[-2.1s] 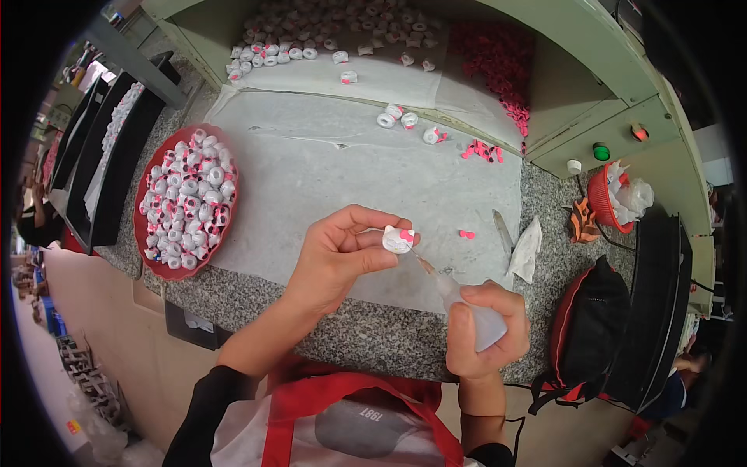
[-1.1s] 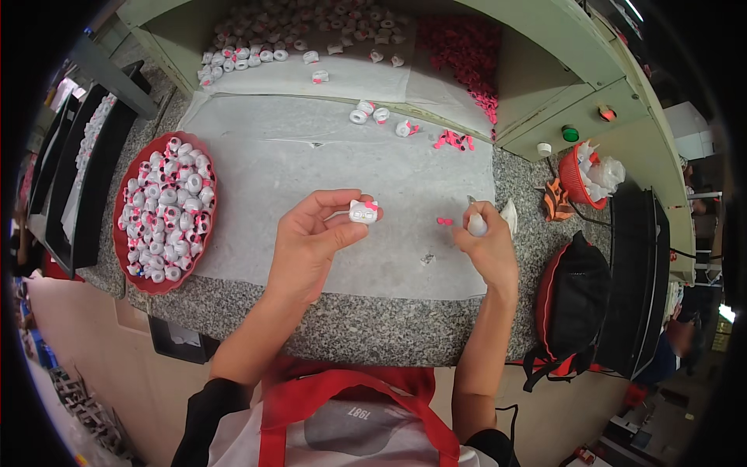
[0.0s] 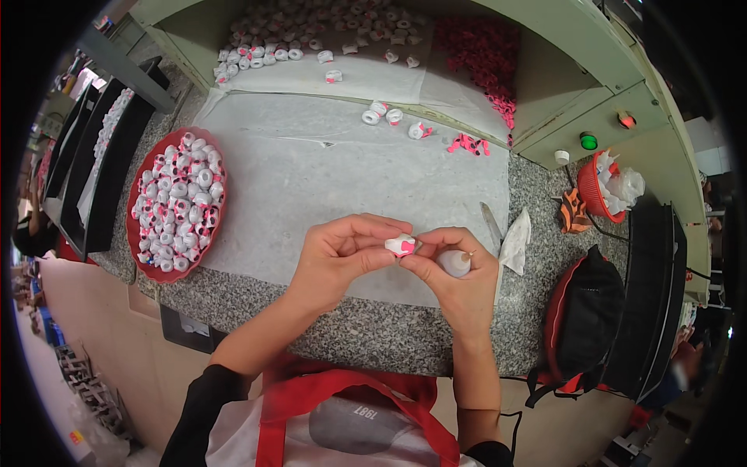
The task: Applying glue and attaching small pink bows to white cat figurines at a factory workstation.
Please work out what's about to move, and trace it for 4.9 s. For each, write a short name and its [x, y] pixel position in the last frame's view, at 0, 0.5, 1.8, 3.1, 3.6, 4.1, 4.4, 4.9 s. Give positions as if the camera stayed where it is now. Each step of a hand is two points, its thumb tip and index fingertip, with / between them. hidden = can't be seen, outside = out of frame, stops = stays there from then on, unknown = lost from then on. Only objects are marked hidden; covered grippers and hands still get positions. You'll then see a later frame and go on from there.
translucent glue bottle: [455, 263] [445, 253] [440, 248] [515, 233] [438, 267] [498, 257] [462, 252] [461, 248]
crumpled white tissue: [516, 243] [516, 243] [516, 243] hidden [390, 228] [532, 224] stops
left hand: [387, 259]/[395, 231] [382, 232]/[388, 211] [387, 244]/[391, 226] [376, 234]/[388, 215] [377, 234]/[392, 223] [385, 234]/[398, 238] [398, 258]/[402, 230] [211, 190]/[205, 182]
right hand: [411, 257]/[422, 242] [405, 242]/[410, 232] [402, 238]/[403, 231] [484, 229]/[494, 220] [415, 255]/[424, 229] [462, 251]/[471, 223] [415, 247]/[419, 232] [426, 233]/[428, 232]

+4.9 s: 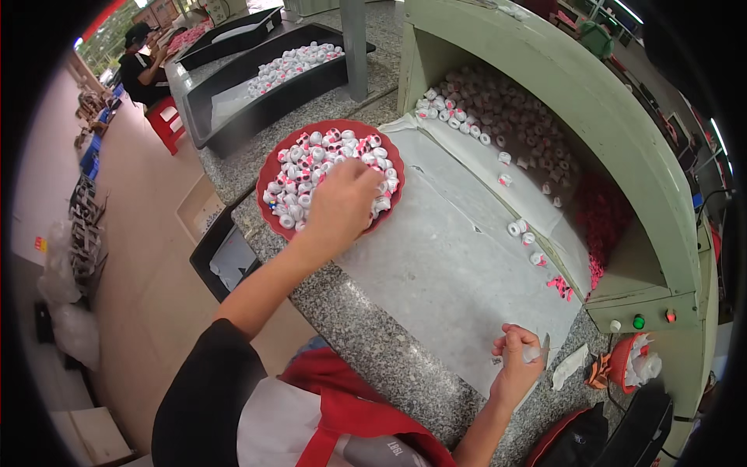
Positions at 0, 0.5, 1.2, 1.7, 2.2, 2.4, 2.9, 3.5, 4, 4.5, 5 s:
translucent glue bottle: [528, 354] [545, 347] [525, 387] [522, 385] [519, 386] [522, 386] [525, 388] [525, 389] [560, 290] [522, 356] [517, 361]
white cat figurine: [514, 229] [510, 260] [500, 318] [501, 317] [500, 318] [501, 317] [500, 318] [499, 317] [501, 316] [499, 318] [500, 326]
left hand: [387, 200]/[387, 190] [510, 228]/[518, 216] [490, 328]/[506, 308] [491, 327]/[504, 305] [489, 326]/[505, 305] [491, 325]/[507, 304] [486, 329]/[501, 305] [485, 328]/[501, 303] [490, 327]/[504, 303] [489, 326]/[500, 308] [489, 332]/[505, 320]
right hand: [512, 331]/[511, 332] [529, 337]/[545, 327] [520, 380]/[534, 370] [509, 374]/[528, 366] [509, 373]/[527, 366] [512, 374]/[529, 368] [518, 376]/[528, 369] [519, 377]/[529, 369] [551, 292]/[559, 288] [503, 335]/[508, 333] [496, 340]/[507, 331]

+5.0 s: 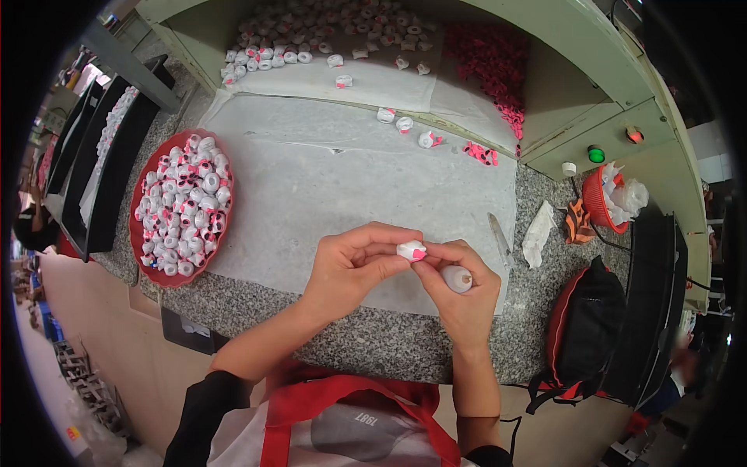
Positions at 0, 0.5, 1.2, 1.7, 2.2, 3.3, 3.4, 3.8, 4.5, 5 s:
translucent glue bottle: [458, 278] [461, 275] [448, 274] [459, 264] [482, 244] [476, 314] [476, 313] [469, 317] [474, 321] [477, 315]
white cat figurine: [411, 250] [413, 252] [367, 227] hidden hidden hidden hidden hidden hidden hidden
white cat figurine: [404, 124] [404, 124] [404, 124] [400, 166] [394, 224] [406, 242] stops
left hand: [402, 262]/[413, 239] [400, 251]/[405, 232] [350, 230]/[348, 210] [404, 130]/[405, 116] [372, 210]/[398, 204] [401, 259]/[396, 227] stops
right hand: [419, 265]/[426, 249] [422, 263]/[431, 243] [413, 259]/[418, 255] [424, 247]/[430, 243] [461, 248]/[486, 221] [458, 308]/[477, 289] [457, 306]/[477, 290] [449, 308]/[468, 291] [454, 311]/[472, 295] [461, 306]/[474, 292]

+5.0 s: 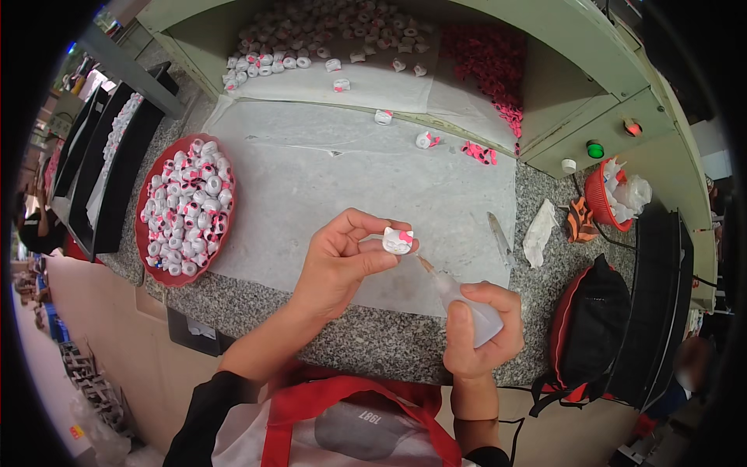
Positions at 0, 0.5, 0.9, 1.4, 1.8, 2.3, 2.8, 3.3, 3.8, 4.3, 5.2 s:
translucent glue bottle: [472, 313] [471, 229] [464, 147] [489, 248] [462, 258] [456, 264] [450, 264] [457, 254] [446, 254] [457, 244] [454, 256]
white cat figurine: [398, 241] [382, 226] [375, 222] [396, 234] [390, 243] [406, 248] [399, 245] [406, 247] [189, 194] hidden hidden
small pink bow piece: hidden hidden hidden [445, 243] [411, 249] [406, 244] [400, 239] hidden hidden hidden hidden
handful of white cat figurines: hidden hidden hidden hidden hidden hidden hidden hidden hidden [362, 45] [382, 83]
left hand: [391, 258]/[387, 228] [383, 245]/[377, 218] [383, 239]/[379, 212] [398, 248]/[398, 216] [393, 254]/[400, 228] [399, 261]/[406, 235] [393, 250]/[396, 227] [401, 255]/[402, 237] [204, 190]/[198, 176] [355, 77]/[348, 65] [393, 95]/[390, 86]
right hand: [456, 303]/[469, 289] [465, 229]/[467, 220] [458, 155]/[464, 140] [449, 243]/[450, 232] [416, 258]/[423, 249] [414, 259]/[421, 241] [407, 257]/[416, 241] [416, 250]/[419, 237] [409, 242]/[412, 237] [423, 231]/[429, 231] [427, 242]/[431, 241]

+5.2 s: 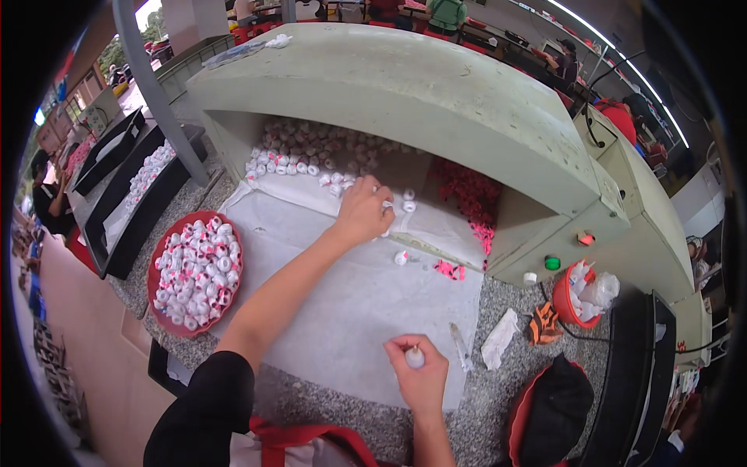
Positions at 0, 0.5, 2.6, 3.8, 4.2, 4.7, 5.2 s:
translucent glue bottle: [414, 357] [427, 336] [483, 359] [412, 404] stops
handful of white cat figurines: [376, 201] [344, 262] [332, 259] stops
left hand: [385, 211]/[384, 201] [342, 248]/[354, 242] outside [363, 353]/[370, 329] stops
right hand: [392, 344]/[396, 343] [410, 326]/[415, 325] [478, 363]/[487, 355] [397, 396]/[419, 382] [393, 392]/[410, 380] stops

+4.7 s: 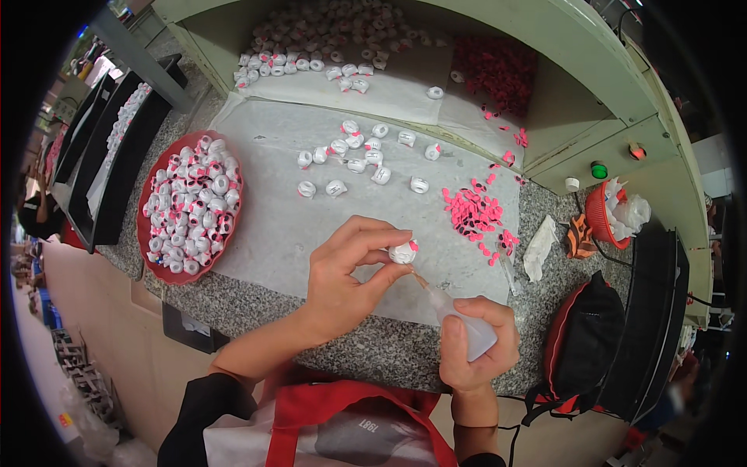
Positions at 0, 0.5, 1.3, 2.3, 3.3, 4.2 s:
translucent glue bottle: [465, 327] [469, 329] [470, 329] [489, 256] [459, 273] [464, 266]
white cat figurine: [403, 251] [407, 253] [406, 252] [415, 245] [416, 250] [421, 250]
right hand: [447, 318]/[465, 302] [447, 317]/[469, 303] [451, 315]/[471, 300] [465, 253]/[466, 247] [421, 262]/[430, 247] [423, 260]/[429, 242]

